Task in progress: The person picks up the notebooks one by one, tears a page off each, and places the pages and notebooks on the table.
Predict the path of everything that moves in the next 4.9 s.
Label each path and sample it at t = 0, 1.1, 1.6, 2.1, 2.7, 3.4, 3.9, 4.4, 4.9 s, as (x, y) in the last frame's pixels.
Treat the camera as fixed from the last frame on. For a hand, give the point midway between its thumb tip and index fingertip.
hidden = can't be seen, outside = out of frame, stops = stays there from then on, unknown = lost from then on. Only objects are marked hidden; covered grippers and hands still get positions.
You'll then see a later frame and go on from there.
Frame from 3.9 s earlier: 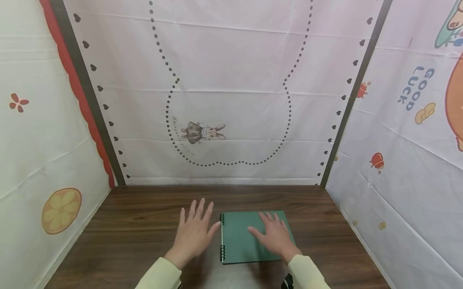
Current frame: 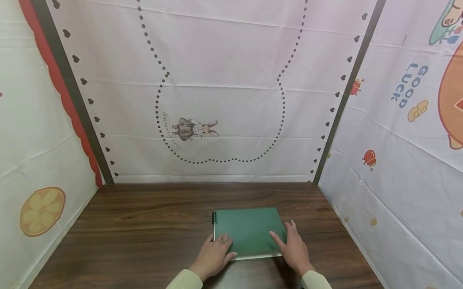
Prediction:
green spiral notebook: (248, 233) (248, 233) (247, 234) (246, 234) (243, 232) (229, 230) (214, 234) (213, 237) (213, 238)
left hand: (225, 246) (224, 241) (222, 242) (217, 245) (210, 242) (196, 253) (192, 255) (189, 259) (188, 266)
right hand: (269, 225) (266, 235) (262, 246) (262, 253) stops

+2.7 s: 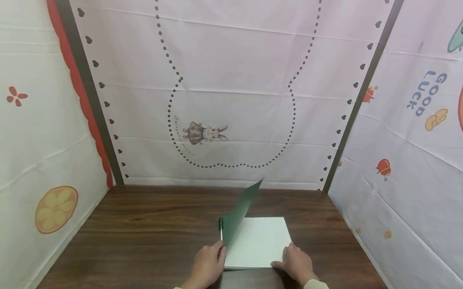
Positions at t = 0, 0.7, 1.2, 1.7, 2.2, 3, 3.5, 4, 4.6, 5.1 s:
green spiral notebook: (250, 238) (237, 235) (221, 239) (220, 242) stops
left hand: (217, 246) (203, 257) (199, 259) (195, 263) (195, 270) (201, 233) stops
right hand: (269, 261) (269, 262) (268, 262) (269, 262) (268, 262) (269, 262) (268, 261) (268, 256) (248, 232) (235, 229)

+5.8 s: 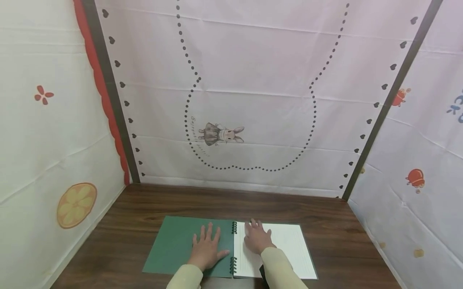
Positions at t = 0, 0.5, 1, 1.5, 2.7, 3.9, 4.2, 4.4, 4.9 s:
right hand: (237, 228) (233, 227) (235, 227) (237, 228) (250, 228) stops

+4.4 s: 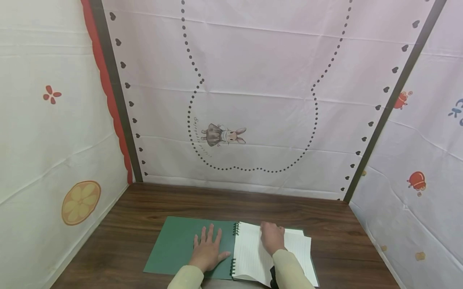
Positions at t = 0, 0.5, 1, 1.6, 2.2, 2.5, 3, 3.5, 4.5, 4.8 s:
white lined notebook page: (275, 257) (275, 257) (275, 256) (276, 257) (277, 260) (278, 262) (280, 263) (282, 262) (288, 262) (284, 259)
right hand: (252, 229) (253, 229) (253, 229) (256, 229) (254, 236) (257, 238) (260, 243) (263, 243) (272, 235) (270, 228)

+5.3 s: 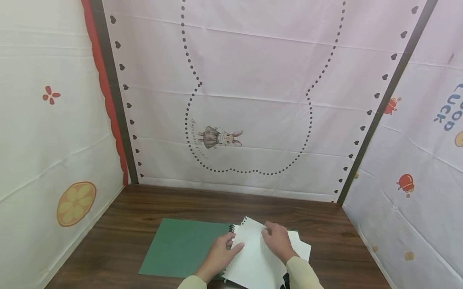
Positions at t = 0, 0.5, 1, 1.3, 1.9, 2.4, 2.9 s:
white lined notebook page: (266, 257) (256, 256) (245, 252) (244, 252) (238, 260) (234, 269) (233, 271)
left hand: (232, 238) (222, 245) (208, 240) (206, 239) (196, 251) (190, 261) (188, 264)
right hand: (252, 227) (259, 225) (277, 227) (275, 234) (266, 250) (262, 259) (261, 262)

